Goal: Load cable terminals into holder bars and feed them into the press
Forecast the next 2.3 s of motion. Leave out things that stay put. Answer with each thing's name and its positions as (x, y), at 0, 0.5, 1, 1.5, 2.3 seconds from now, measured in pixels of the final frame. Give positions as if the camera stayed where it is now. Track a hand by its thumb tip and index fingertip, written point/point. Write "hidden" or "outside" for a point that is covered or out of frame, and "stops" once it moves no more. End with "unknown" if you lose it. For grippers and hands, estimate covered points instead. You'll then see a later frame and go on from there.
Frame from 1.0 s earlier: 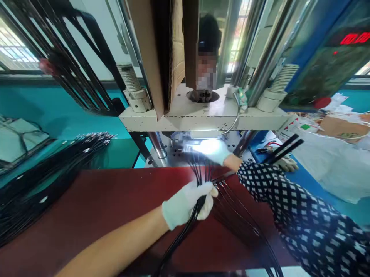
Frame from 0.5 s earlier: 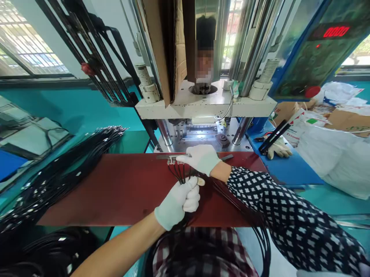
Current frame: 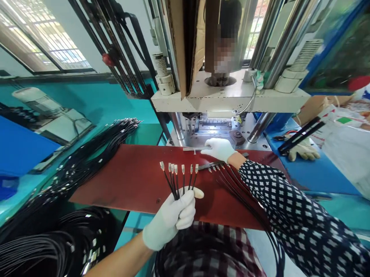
metal holder bar: (197, 148) (201, 149) (209, 151) stops
pale plastic molding runner: (195, 152) (197, 152) (208, 153) stops
left hand: (191, 191)/(200, 197) (190, 192)/(202, 196) (195, 194)/(205, 201) (196, 194)/(206, 202) (195, 195)/(202, 202)
right hand: (202, 151)/(207, 146) (203, 154)/(201, 151) (200, 177)/(193, 178) (195, 179)/(196, 178) (196, 178)/(202, 192)

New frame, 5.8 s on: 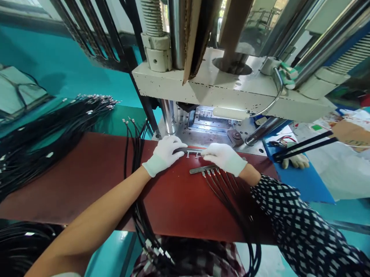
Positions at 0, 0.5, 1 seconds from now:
metal holder bar: (195, 150) (195, 150) (220, 157)
metal holder bar: (207, 168) (207, 168) (225, 167)
black cable bundle with terminals: (236, 209) (236, 209) (279, 246)
left hand: (182, 151)/(185, 147) (182, 154)/(184, 148) (210, 168)/(207, 163)

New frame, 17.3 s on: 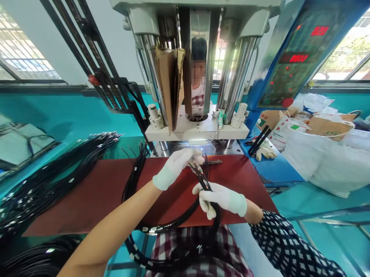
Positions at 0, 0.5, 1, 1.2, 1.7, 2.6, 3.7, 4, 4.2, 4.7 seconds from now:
metal holder bar: (212, 162) (212, 162) (212, 162) (212, 162) (197, 166) (173, 171) (200, 155) (200, 157) (200, 161) (199, 162)
black cable bundle with terminals: (209, 235) (213, 241) (207, 243) (210, 239) (210, 226) (230, 229) (205, 228) (203, 225) (204, 222) (205, 223)
left hand: (192, 151)/(202, 152) (210, 181)/(208, 178) (218, 206)/(216, 207) (215, 196)/(211, 198) (212, 168)/(205, 170) (163, 179)/(160, 186) (197, 168)/(194, 174) (195, 166)/(194, 176) (195, 168)/(195, 178) (195, 168)/(195, 179)
right hand: (199, 194)/(195, 194) (223, 168)/(209, 186) (227, 171)/(212, 180) (215, 178)/(212, 183) (211, 173)/(208, 174) (244, 168)/(238, 184) (192, 185)/(194, 192) (197, 181)/(196, 185) (196, 178)/(197, 185) (195, 183)/(198, 188)

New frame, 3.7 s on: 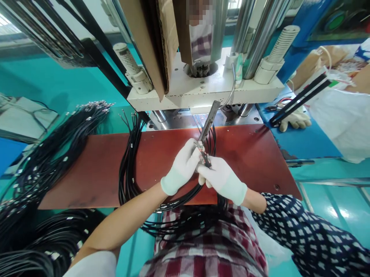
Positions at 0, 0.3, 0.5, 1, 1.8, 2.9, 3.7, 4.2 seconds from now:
metal holder bar: (206, 129) (207, 130) (207, 136) (204, 138) (204, 136) (198, 134) (206, 138) (200, 143)
black cable bundle with terminals: (213, 217) (211, 217) (212, 214) (213, 214) (216, 211) (211, 208) (214, 211) (213, 210)
left hand: (202, 147)/(199, 154) (199, 144)/(198, 156) (199, 147)/(200, 159) (200, 148)/(200, 160) (198, 148)/(198, 159) (194, 144)/(195, 154) (201, 151)/(195, 160) (196, 147)/(200, 156)
right hand: (196, 167)/(198, 175) (203, 163)/(201, 166) (200, 160)/(203, 167) (200, 165)/(203, 171) (208, 152)/(205, 147) (208, 144)/(203, 155) (197, 159)/(202, 159) (211, 145)/(206, 155)

